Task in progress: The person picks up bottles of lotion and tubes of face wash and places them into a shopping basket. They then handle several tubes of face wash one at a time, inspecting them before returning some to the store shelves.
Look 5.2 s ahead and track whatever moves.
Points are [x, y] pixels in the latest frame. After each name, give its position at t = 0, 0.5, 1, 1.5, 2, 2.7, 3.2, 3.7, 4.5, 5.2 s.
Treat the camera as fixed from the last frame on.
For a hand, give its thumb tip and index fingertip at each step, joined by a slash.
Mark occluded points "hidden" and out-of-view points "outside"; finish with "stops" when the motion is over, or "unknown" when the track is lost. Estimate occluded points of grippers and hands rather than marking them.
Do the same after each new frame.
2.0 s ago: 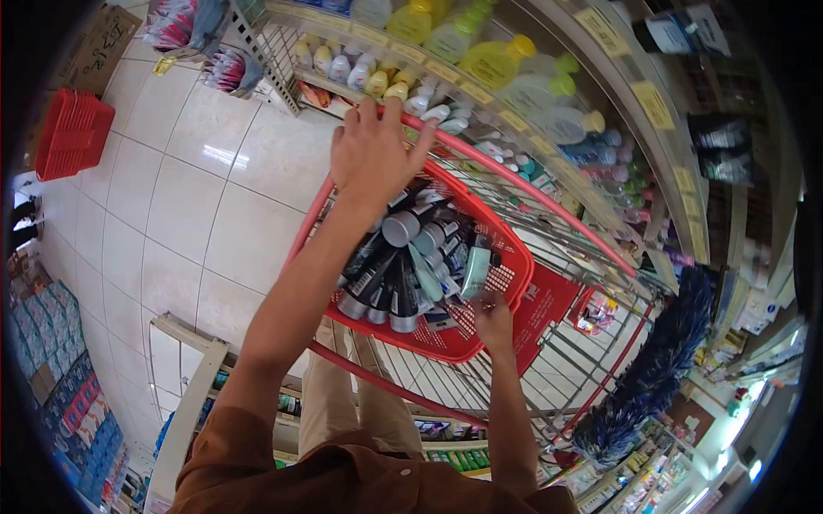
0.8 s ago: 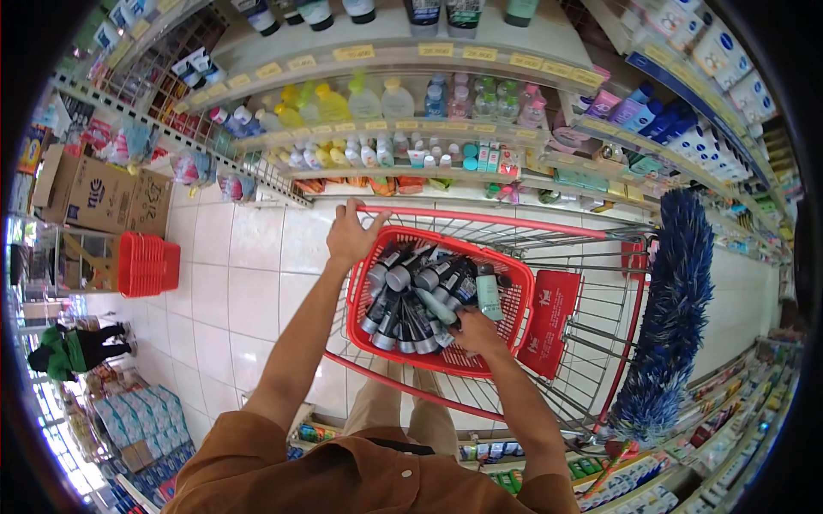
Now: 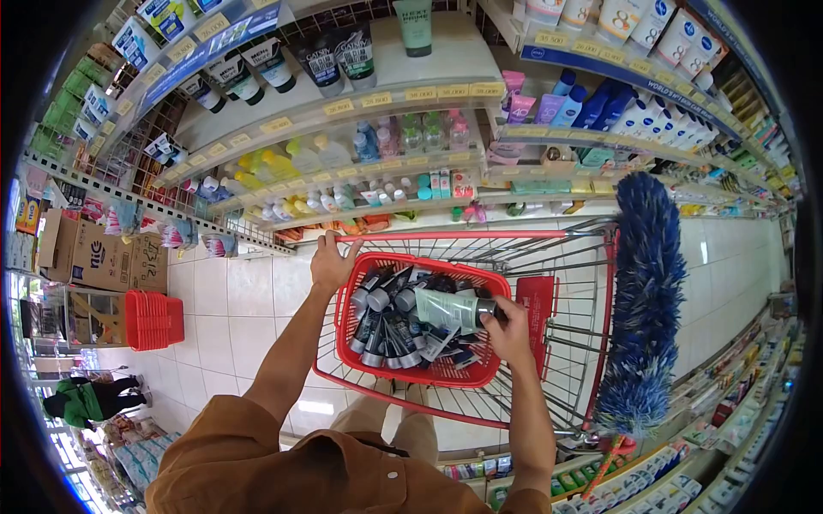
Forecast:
mint green face wash tube: [453, 310] [448, 255] [421, 270] [387, 49] [408, 57] [398, 67] [394, 68] [390, 68] stops
mint green face wash tube: [468, 297] [468, 297] [468, 297] [468, 297] [468, 297] [468, 297] [468, 297] [468, 297] [468, 297] [476, 260]
left hand: [361, 242]/[335, 238] [364, 227]/[333, 208] [422, 289]/[415, 251] [384, 57]/[371, 32] [406, 70]/[396, 38] [402, 81]/[397, 61] [396, 82]/[388, 60] [396, 91]/[373, 53] [497, 301]/[492, 306] [486, 269]/[480, 274]
right hand: [481, 316]/[486, 310] [460, 305]/[465, 282] [462, 365]/[487, 346] [512, 356]/[513, 368] [524, 344]/[524, 354] [521, 346]/[522, 355] [519, 347]/[519, 358] stops

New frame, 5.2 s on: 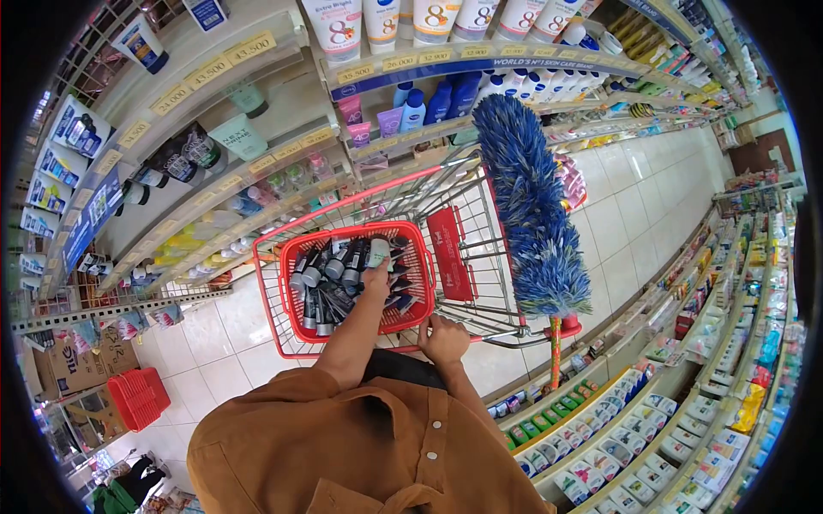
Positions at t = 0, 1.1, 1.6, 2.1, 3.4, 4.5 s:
mint green face wash tube: [378, 253] [269, 240] [265, 294] [228, 153] hidden hidden
left hand: [388, 258]/[385, 264] [285, 252]/[285, 227] [297, 295]/[289, 266] [276, 276]/[252, 270] stops
right hand: [428, 321]/[433, 326] [398, 294]/[409, 269] [311, 289]/[299, 281] [279, 151]/[271, 138] [306, 76]/[309, 67] [310, 65]/[315, 51]

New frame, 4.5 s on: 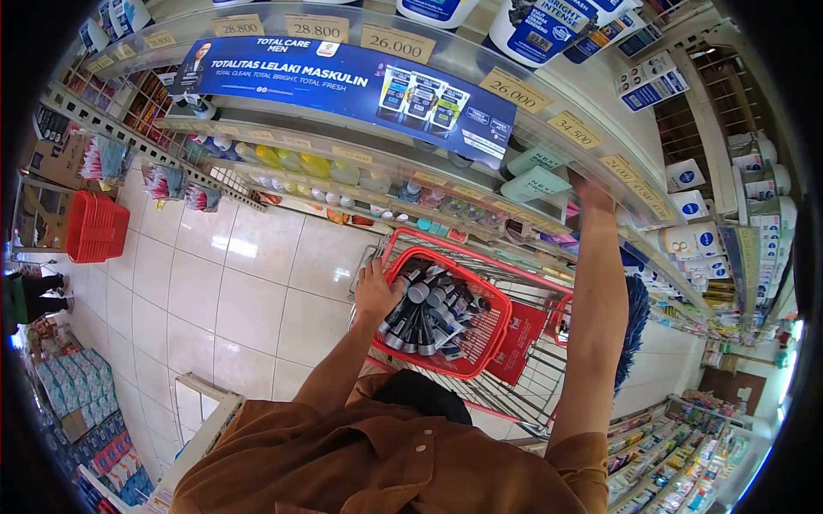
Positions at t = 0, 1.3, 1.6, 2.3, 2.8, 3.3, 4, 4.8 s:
left hand: [399, 279]/[380, 262] [401, 280]/[382, 264] [403, 280]/[383, 266] [496, 228]/[485, 188] [522, 200]/[517, 167] [526, 204]/[524, 172] [357, 360]/[347, 343] [341, 386]/[333, 379]
right hand: [571, 151]/[578, 141] [586, 141]/[567, 131] [604, 157]/[584, 141] [508, 361]/[501, 358] [499, 367]/[491, 364] [500, 367]/[491, 364] [483, 323]/[492, 308] [496, 325]/[502, 317]

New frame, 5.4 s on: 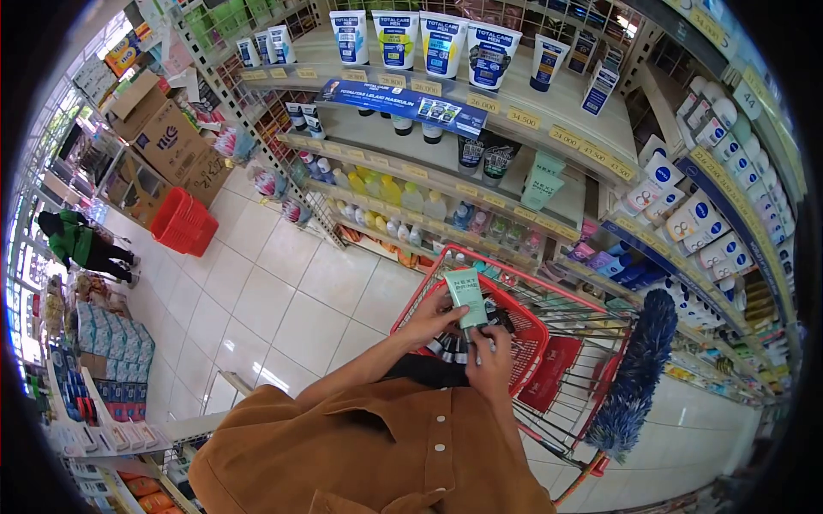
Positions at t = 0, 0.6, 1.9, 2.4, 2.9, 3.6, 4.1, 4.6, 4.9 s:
left hand: [467, 307]/[466, 288] [455, 302]/[466, 271] [334, 402]/[329, 401] [337, 409]/[332, 408] [341, 408]/[337, 408] [350, 420]/[347, 416] [345, 413]/[343, 412] [345, 410]/[343, 410] [347, 405]/[347, 404]
right hand: [473, 345]/[475, 330] [467, 305]/[480, 290] [553, 169]/[561, 158] [556, 169]/[560, 158] [558, 162]/[561, 154] [562, 164]/[555, 158] [572, 161]/[570, 158] [565, 273]/[562, 267] [495, 335]/[502, 336]

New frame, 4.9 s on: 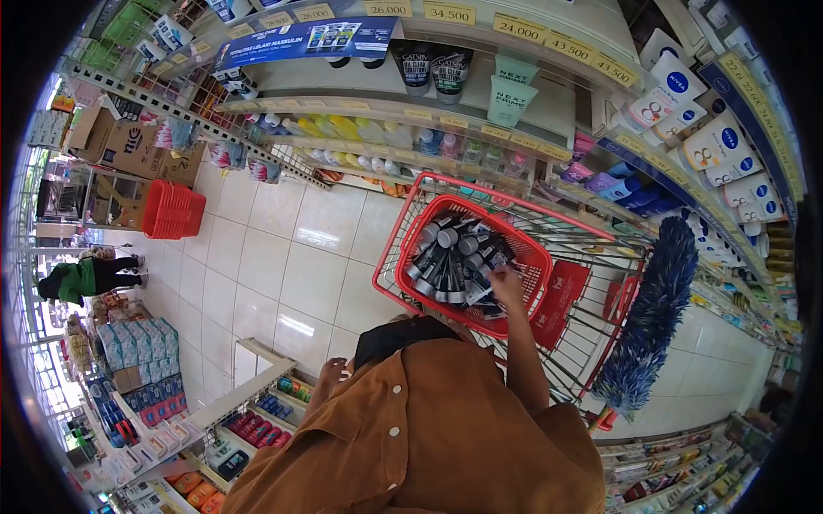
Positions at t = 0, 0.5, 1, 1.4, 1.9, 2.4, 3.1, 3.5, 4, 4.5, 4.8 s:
black Gatsby face wash tube: hidden [463, 272] [405, 252] [424, 270] [379, 196] [315, 92] hidden hidden hidden hidden hidden
left hand: [345, 361]/[345, 359] [348, 349]/[350, 347] [417, 275]/[400, 242] [425, 292]/[419, 254] [385, 219]/[371, 188] [319, 109]/[312, 89] [365, 69]/[362, 53] [399, 70]/[404, 54] [401, 83]/[408, 60] [404, 79]/[411, 58] [399, 92]/[408, 66]
right hand: [486, 272]/[494, 270] [456, 282]/[467, 285] [417, 287]/[429, 255] [440, 277]/[445, 251] [434, 223]/[438, 210] [419, 70]/[416, 51] [424, 69]/[421, 52] [418, 77]/[422, 61] [439, 68]/[448, 55] [449, 66]/[449, 50] [451, 74]/[453, 61]

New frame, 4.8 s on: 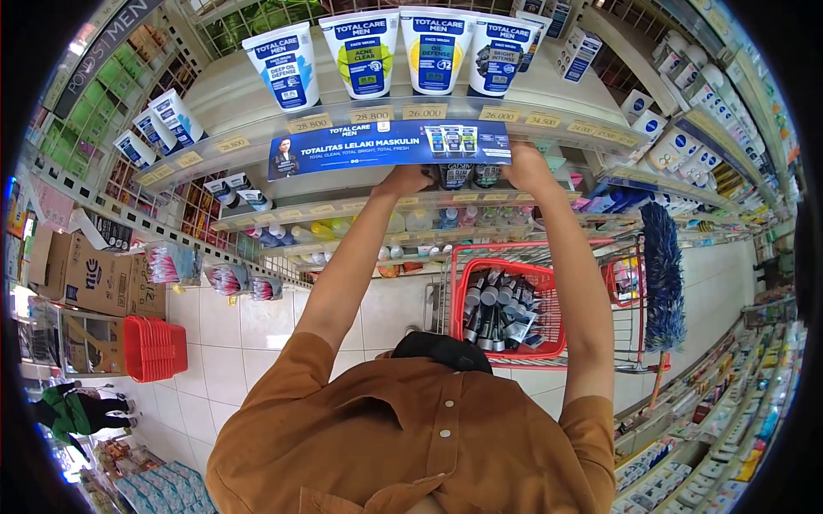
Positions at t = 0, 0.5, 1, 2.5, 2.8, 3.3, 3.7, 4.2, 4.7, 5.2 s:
left hand: [435, 180]/[435, 153] [450, 187]/[431, 166] [459, 189]/[449, 166] [445, 171]/[442, 151] [444, 167]/[444, 146] [447, 170]/[448, 148] [442, 169]/[446, 144] [427, 183]/[420, 162] [432, 325]/[429, 316] [448, 331]/[447, 322]
right hand: [500, 158]/[494, 146] [506, 156]/[500, 147] [509, 158]/[504, 149] [492, 163]/[490, 146] [494, 162]/[489, 148] [494, 163]/[487, 150] [500, 162]/[497, 149] [552, 291]/[552, 287] [491, 315]/[497, 313] [501, 312]/[503, 311]

